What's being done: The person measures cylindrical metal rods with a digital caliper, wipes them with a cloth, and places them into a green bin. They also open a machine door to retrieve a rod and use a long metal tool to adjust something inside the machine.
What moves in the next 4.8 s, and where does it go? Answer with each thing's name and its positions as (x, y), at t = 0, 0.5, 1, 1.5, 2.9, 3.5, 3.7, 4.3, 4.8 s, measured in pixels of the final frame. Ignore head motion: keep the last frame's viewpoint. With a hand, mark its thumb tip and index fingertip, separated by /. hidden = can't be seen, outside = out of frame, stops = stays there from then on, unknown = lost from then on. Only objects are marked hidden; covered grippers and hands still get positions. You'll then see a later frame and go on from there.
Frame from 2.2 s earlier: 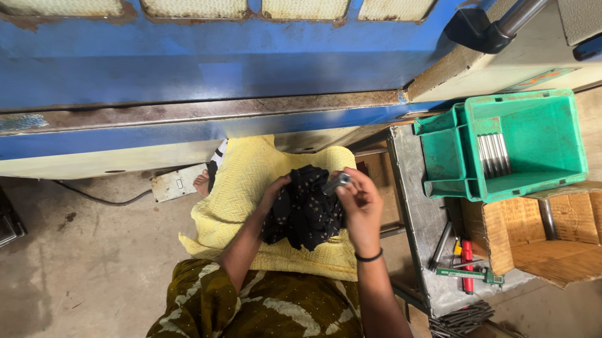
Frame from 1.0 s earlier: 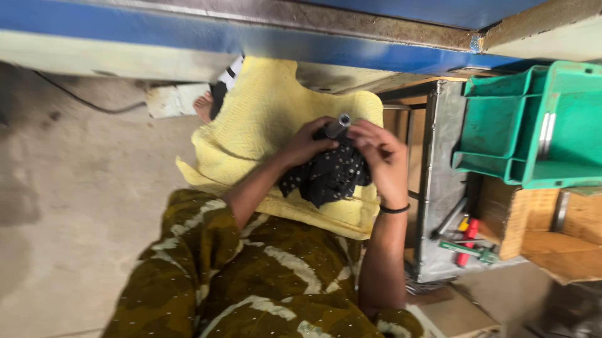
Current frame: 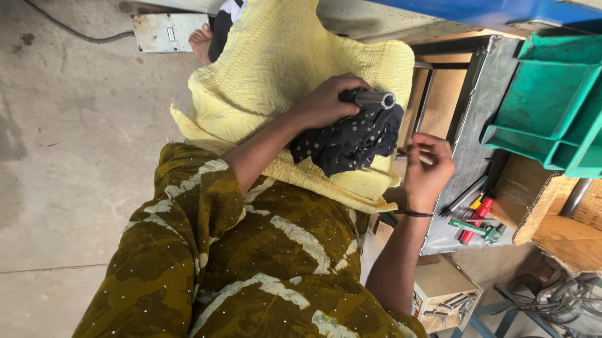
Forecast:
black dotted cloth: (350, 137) (353, 139) (345, 151) (353, 151) (326, 132) (329, 129) (330, 131) (328, 174) (412, 208)
hollow steel tube: (373, 100) (369, 102) (358, 105) (349, 106) hidden hidden hidden (364, 160) hidden
left hand: (356, 113)/(370, 94) (353, 115)/(367, 96) (346, 117)/(359, 100) (339, 117)/(352, 101) (335, 107)/(349, 91) (328, 105)/(342, 89) (323, 109)/(339, 95) (340, 155)/(357, 128) (461, 194)/(461, 186)
right hand: (410, 140)/(415, 139) (415, 134)/(416, 133) (432, 171)/(436, 171) (432, 173)/(437, 159) (335, 140)/(377, 88) (344, 145)/(381, 89) (327, 162)/(366, 92) (424, 213)/(433, 135) (469, 236)/(451, 188)

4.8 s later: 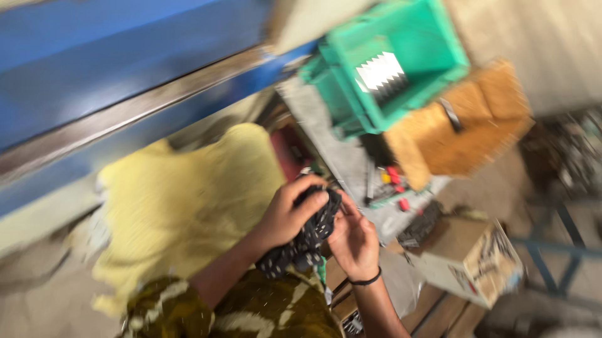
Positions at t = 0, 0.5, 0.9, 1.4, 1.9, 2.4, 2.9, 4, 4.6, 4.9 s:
black dotted cloth: (303, 230) (319, 231) (236, 228) (236, 215) (229, 217) (232, 209) (234, 199) (245, 191) (221, 189) (217, 191)
left hand: (324, 198)/(328, 190) (320, 199)/(329, 193) (191, 162)/(218, 181) (193, 167)/(213, 181) (184, 160)/(204, 166) (182, 165)/(195, 179) (183, 160)/(206, 157) (159, 165)/(201, 186) (159, 178)/(181, 167) (167, 174)/(184, 169)
right hand: (364, 219)/(336, 192) (386, 215)/(357, 193) (298, 281)/(258, 256) (248, 302)/(254, 272) (300, 241)/(268, 243) (240, 309)/(232, 271) (241, 279)/(240, 239) (274, 247)/(243, 239) (243, 209)/(238, 194) (238, 192)/(234, 189)

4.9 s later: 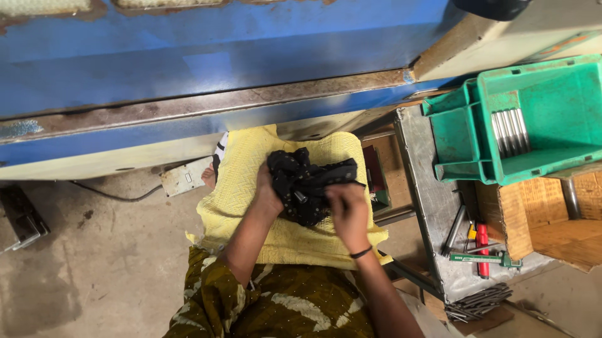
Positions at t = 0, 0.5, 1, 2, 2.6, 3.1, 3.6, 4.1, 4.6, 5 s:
black dotted cloth: (309, 184) (313, 181) (313, 177) (314, 179) (319, 170) (308, 178) (315, 184) stops
slim steel gauge rod: (453, 230) (453, 230) (453, 230) (453, 230) (453, 230) (453, 230) (453, 230) (456, 207) (357, 215) (359, 215)
right hand: (331, 191)/(328, 187) (348, 194)/(350, 196) (306, 211)/(308, 197) (308, 221)/(312, 194) (317, 225)/(309, 208) (331, 218)/(336, 210) (447, 232)/(459, 235) (459, 224)/(465, 214) (370, 218)/(362, 211) (367, 221)/(370, 226)

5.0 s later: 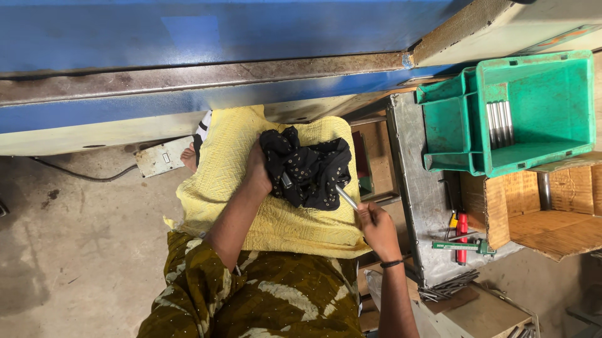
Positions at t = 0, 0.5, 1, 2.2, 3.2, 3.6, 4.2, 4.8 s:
slim steel gauge rod: (351, 201) (365, 195) (304, 202) (298, 193) (296, 193) (295, 194) (292, 191) (289, 196)
left hand: (260, 134)/(278, 136) (260, 133)/(279, 135) (268, 133)/(278, 139) (249, 130)/(265, 131) (251, 133)/(264, 135) (254, 131)/(263, 135) (254, 128)/(266, 131) (247, 131)/(262, 130)
right hand: (357, 207)/(359, 212) (361, 206)/(362, 210) (310, 213)/(313, 207) (304, 203)/(301, 211) (310, 209)/(303, 218) (307, 209)/(299, 217) (304, 199)/(293, 212) (298, 200)/(288, 214)

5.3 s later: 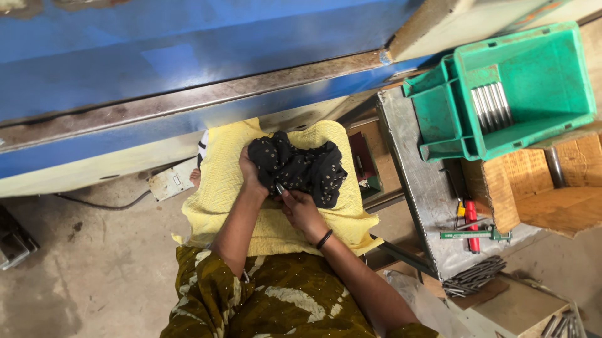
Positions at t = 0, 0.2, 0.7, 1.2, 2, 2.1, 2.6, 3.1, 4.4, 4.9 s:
black dotted cloth: (297, 167) (300, 169) (326, 182) (357, 187) (359, 187) (360, 187) (374, 192) (383, 191) (441, 187) (443, 189)
hollow steel tube: hidden hidden hidden (361, 208) (359, 208) (361, 210) (400, 208) (424, 226) (294, 143) (300, 150)
slim steel gauge rod: (282, 192) (285, 191) (329, 215) (431, 209) (450, 198) (450, 198) (450, 198) (450, 198) hidden hidden
left hand: (251, 143)/(264, 141) (251, 144)/(263, 144) (294, 164)/(315, 163) (341, 160)/(352, 162) (344, 164)/(354, 160) (349, 167)/(352, 159) (368, 190)/(366, 173) (360, 176)/(359, 161) (292, 148)/(299, 149) (300, 155)/(303, 156)
right hand: (285, 191)/(277, 201) (288, 194)/(278, 207) (330, 219)/(323, 239) (422, 217)/(432, 199) (372, 214)/(372, 206) (358, 218)/(363, 209) (421, 217)/(410, 222) (443, 231)/(436, 222) (424, 182)/(455, 176) (443, 182)/(470, 180)

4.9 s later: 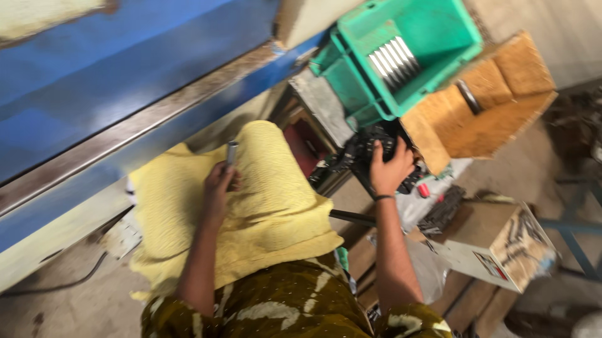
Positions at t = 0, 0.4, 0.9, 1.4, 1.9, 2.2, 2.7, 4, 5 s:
hollow steel tube: (230, 161) (226, 157) (225, 158) (241, 172) (288, 188) (233, 184) (210, 192) stops
green digital caliper: (435, 176) (435, 176) (448, 179) outside (412, 205) (228, 223) (189, 215) (211, 196) (213, 196)
left hand: (230, 166)/(237, 166) (229, 163)/(235, 158) (228, 164)/(233, 160) (251, 179)/(251, 179) (304, 196)/(297, 206) (252, 179)/(250, 195) (215, 172)/(231, 187) (215, 172)/(229, 179) (215, 174)/(227, 184)
right hand: (377, 146)/(400, 137) (429, 178)/(435, 178) (441, 166)/(451, 168) (530, 194)/(547, 196) (361, 184)/(350, 177) (284, 186)/(282, 191) (248, 194)/(264, 183) (246, 193)/(264, 180) (254, 188)/(264, 167)

